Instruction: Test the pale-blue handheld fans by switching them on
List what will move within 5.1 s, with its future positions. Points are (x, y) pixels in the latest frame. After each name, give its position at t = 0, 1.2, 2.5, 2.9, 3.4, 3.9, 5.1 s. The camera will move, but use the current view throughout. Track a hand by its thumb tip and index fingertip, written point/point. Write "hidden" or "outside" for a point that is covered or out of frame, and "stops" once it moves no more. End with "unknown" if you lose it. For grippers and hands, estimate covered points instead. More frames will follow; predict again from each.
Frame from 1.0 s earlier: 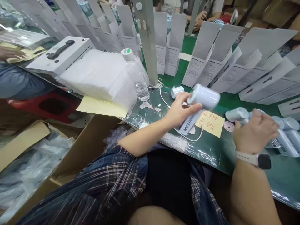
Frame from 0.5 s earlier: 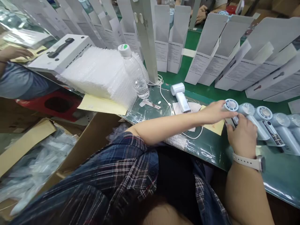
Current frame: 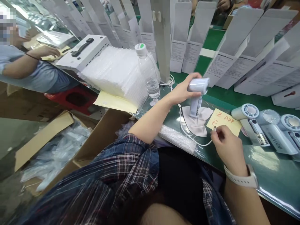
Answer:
pale-blue handheld fan: (197, 94) (178, 97) (203, 120) (185, 107) (182, 110) (183, 112) (231, 134)
white charging cable: (188, 135) (173, 107) (180, 109) stops
white wiping cloth: (197, 122) (197, 122) (197, 122) (197, 122) (192, 102) hidden (198, 109)
left hand: (200, 93)/(198, 79) (207, 120)/(202, 102) (207, 147)/(206, 127) (190, 132)/(190, 116) (196, 137)/(192, 119) (195, 137)/(191, 118) (196, 145)/(211, 129)
right hand: (209, 131)/(212, 135) (195, 131)/(192, 136) (199, 131)/(208, 108) (195, 119)/(195, 108) (204, 113)/(207, 104) unknown

